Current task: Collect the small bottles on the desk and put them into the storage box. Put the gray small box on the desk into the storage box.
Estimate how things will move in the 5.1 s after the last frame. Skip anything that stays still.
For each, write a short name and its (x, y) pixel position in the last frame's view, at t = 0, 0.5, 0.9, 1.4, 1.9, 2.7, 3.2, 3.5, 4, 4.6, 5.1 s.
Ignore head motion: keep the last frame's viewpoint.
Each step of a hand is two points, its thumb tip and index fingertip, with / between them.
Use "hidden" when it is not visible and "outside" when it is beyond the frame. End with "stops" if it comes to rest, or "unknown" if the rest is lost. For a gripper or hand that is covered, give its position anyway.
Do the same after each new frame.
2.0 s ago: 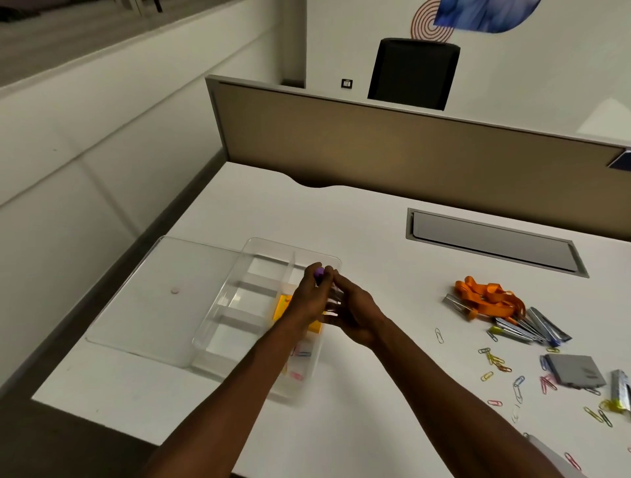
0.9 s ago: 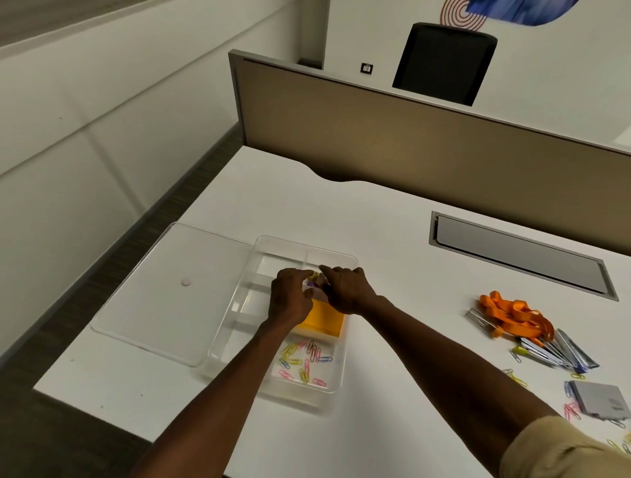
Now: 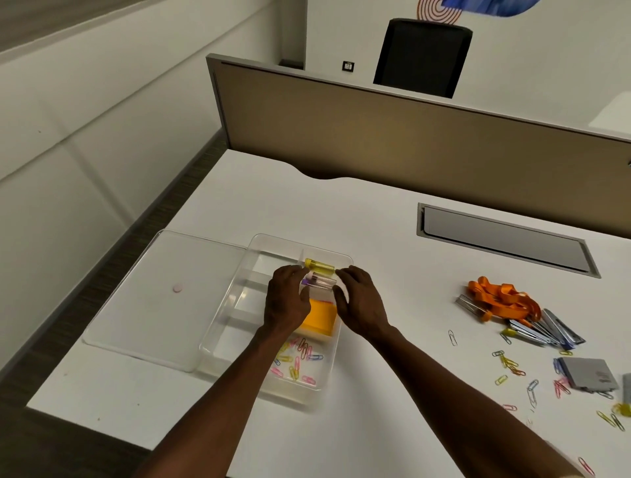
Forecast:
small bottle with orange cap: (474, 307) (462, 303) (435, 300) (349, 272) (318, 277) (325, 284) stops
small flat gray box: (577, 476) (577, 476) (577, 476) (577, 476) (577, 476) (577, 476) (577, 476) (577, 476) (578, 476) (561, 445) (533, 403)
left hand: (311, 290)/(308, 271) (351, 302)/(354, 286) (357, 318)/(359, 303) (312, 313)/(309, 299) (310, 311)/(307, 296) (334, 311)/(330, 293) (413, 342)/(417, 325) (444, 383)/(451, 364) (484, 418)/(491, 399) (528, 431)/(513, 388) (519, 402)/(505, 374)
right hand: (341, 289)/(344, 274) (457, 322)/(470, 297) (434, 308)/(436, 294) (345, 282)/(344, 268) (320, 280)/(317, 261) (357, 298)/(355, 282) (422, 346)/(429, 325) (467, 388)/(477, 367) (555, 474)/(564, 439) (543, 419)/(550, 412) (554, 383)/(579, 364)

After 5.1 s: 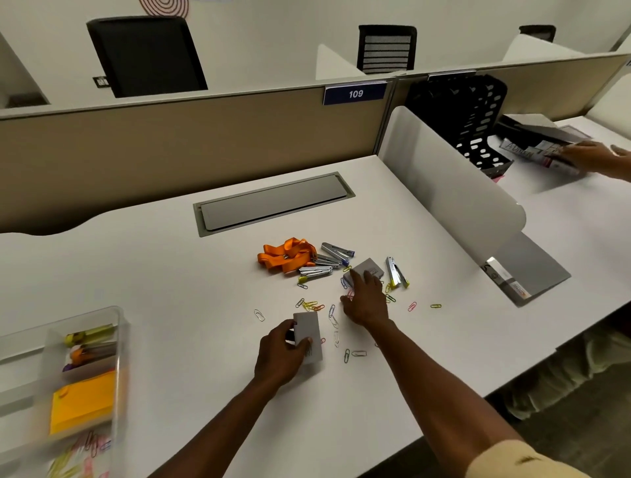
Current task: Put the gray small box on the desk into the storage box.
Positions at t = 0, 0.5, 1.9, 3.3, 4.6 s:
small flat gray box: (307, 336) (292, 337) (215, 356) hidden hidden
small flat gray box: (365, 273) (341, 296) (288, 309) outside outside
left hand: (310, 337)/(298, 320) (291, 332)/(281, 318) (214, 354)/(204, 338) outside outside
right hand: (341, 299)/(351, 273) (342, 295)/(346, 274) (273, 306)/(278, 297) outside outside

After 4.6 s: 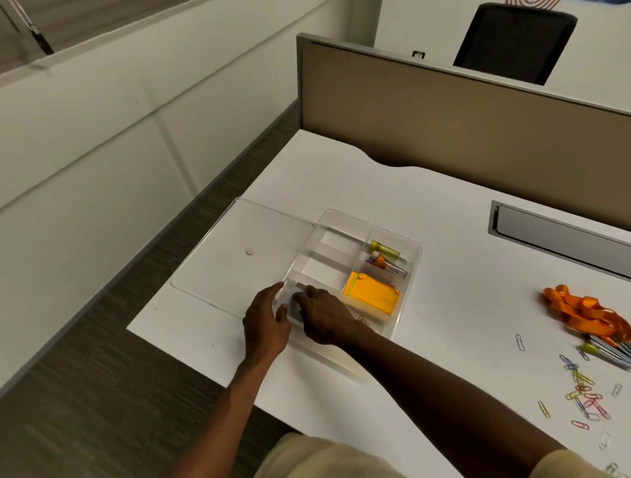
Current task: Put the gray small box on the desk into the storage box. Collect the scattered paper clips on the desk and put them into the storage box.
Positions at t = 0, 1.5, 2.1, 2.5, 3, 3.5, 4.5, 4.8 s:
large bunch of colored paper clips: (582, 386) (582, 386) (584, 397) (582, 401) (597, 410) (607, 421) (601, 419) (602, 417)
left hand: (287, 307)/(281, 285) (521, 373)/(518, 342) (559, 421)/(566, 385) (563, 420)/(577, 382) outside (614, 432)/(613, 388) (622, 405)/(612, 370) outside/(616, 379)
right hand: (299, 318)/(297, 297) (591, 430)/outside (585, 436)/(620, 426) outside outside outside outside outside

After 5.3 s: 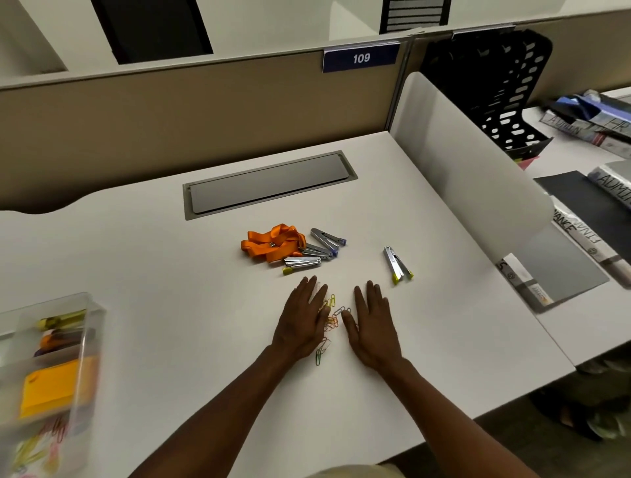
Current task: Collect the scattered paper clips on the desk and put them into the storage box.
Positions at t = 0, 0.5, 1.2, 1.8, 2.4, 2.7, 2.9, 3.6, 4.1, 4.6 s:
large bunch of colored paper clips: (331, 318) (321, 327) (316, 331) (306, 326) (300, 321) (288, 316) (276, 319) (234, 327) (127, 356) (18, 430)
left hand: (326, 308)/(323, 286) (319, 316)/(321, 300) (308, 344)/(308, 304) (302, 334)/(309, 332) (297, 321)/(298, 315) (279, 319)/(285, 309) (266, 315)/(275, 309) (214, 325)/(225, 315) (81, 359)/(88, 336) outside
right hand: (344, 314)/(355, 288) (323, 328)/(325, 303) (317, 360)/(314, 316) (307, 335)/(308, 323) (304, 326)/(301, 321) (299, 326)/(288, 315) (283, 317)/(274, 310) (232, 315)/(220, 313) (130, 340)/(108, 340) (12, 382)/outside

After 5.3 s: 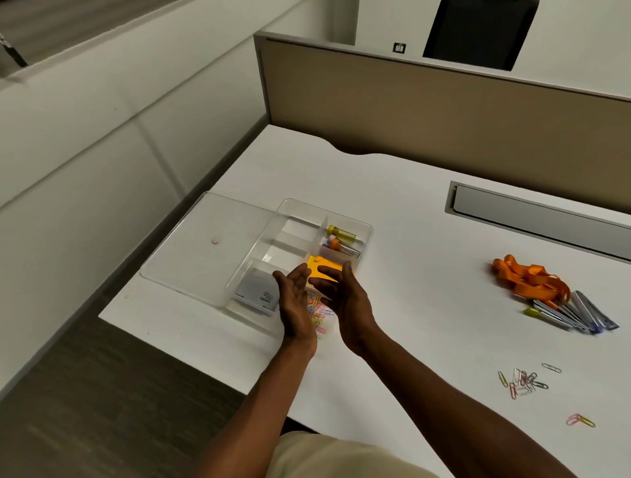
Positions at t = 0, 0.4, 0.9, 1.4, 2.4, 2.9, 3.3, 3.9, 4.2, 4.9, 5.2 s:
small bunch of colored paper clips: (523, 382) (523, 382) (523, 382) (502, 368) (467, 371) (463, 371) (455, 359) (450, 369) (446, 368) (446, 373) (441, 371)
left hand: (280, 273)/(311, 265) (376, 280)/(395, 280) (455, 326)/(460, 326) (472, 340)/(471, 331) (459, 366)/(468, 333) (457, 364)/(465, 355) (441, 395)/(455, 349) (450, 375)/(447, 347) (436, 369)/(444, 350) (444, 370)/(440, 369) (442, 366)/(435, 365)
right hand: (343, 266)/(318, 273) (420, 286)/(389, 286) (521, 371)/(555, 375) (459, 369)/(487, 355) (472, 397)/(509, 375) (469, 375)/(477, 361) (452, 371)/(453, 353) (445, 391)/(463, 364) (448, 391)/(461, 370) (448, 384)/(448, 370) (449, 371)/(450, 374)

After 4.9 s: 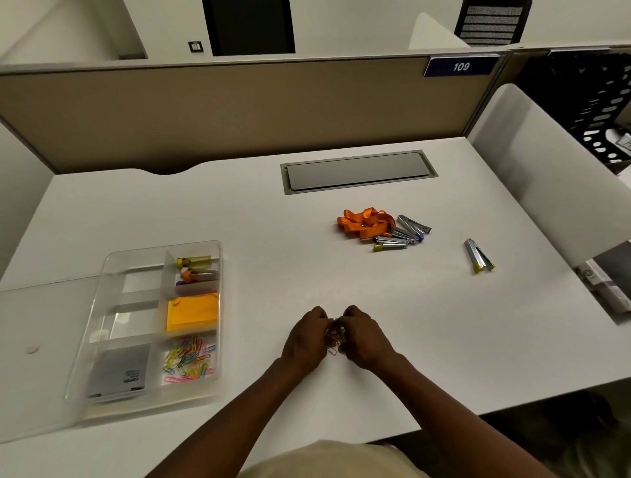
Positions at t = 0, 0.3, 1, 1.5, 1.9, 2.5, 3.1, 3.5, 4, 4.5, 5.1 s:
small bunch of colored paper clips: (335, 336) (331, 337) (301, 301) (219, 320) (180, 360) hidden hidden hidden hidden hidden hidden
few pink and white paper clips: hidden hidden (330, 347) (330, 347) (330, 347) (330, 347) (326, 351) (326, 350) (325, 355) (322, 352) (295, 329)
left hand: (332, 335)/(330, 336) (330, 333)/(325, 335) (296, 297)/(296, 289) (207, 323)/(211, 311) (156, 346)/(163, 332) (271, 345)/(270, 336) (319, 355)/(321, 336) (321, 355)/(322, 349) (314, 355)/(316, 354) (315, 352)/(315, 354) (296, 333)/(295, 329)
right hand: (340, 344)/(336, 332) (336, 333)/(339, 335) (302, 301)/(298, 296) (239, 333)/(219, 316) (197, 336)/(181, 329) (336, 331)/(328, 318) (334, 367)/(334, 342) (333, 359)/(331, 352) (328, 358)/(331, 355) (325, 322)/(326, 315) (317, 316)/(318, 315)

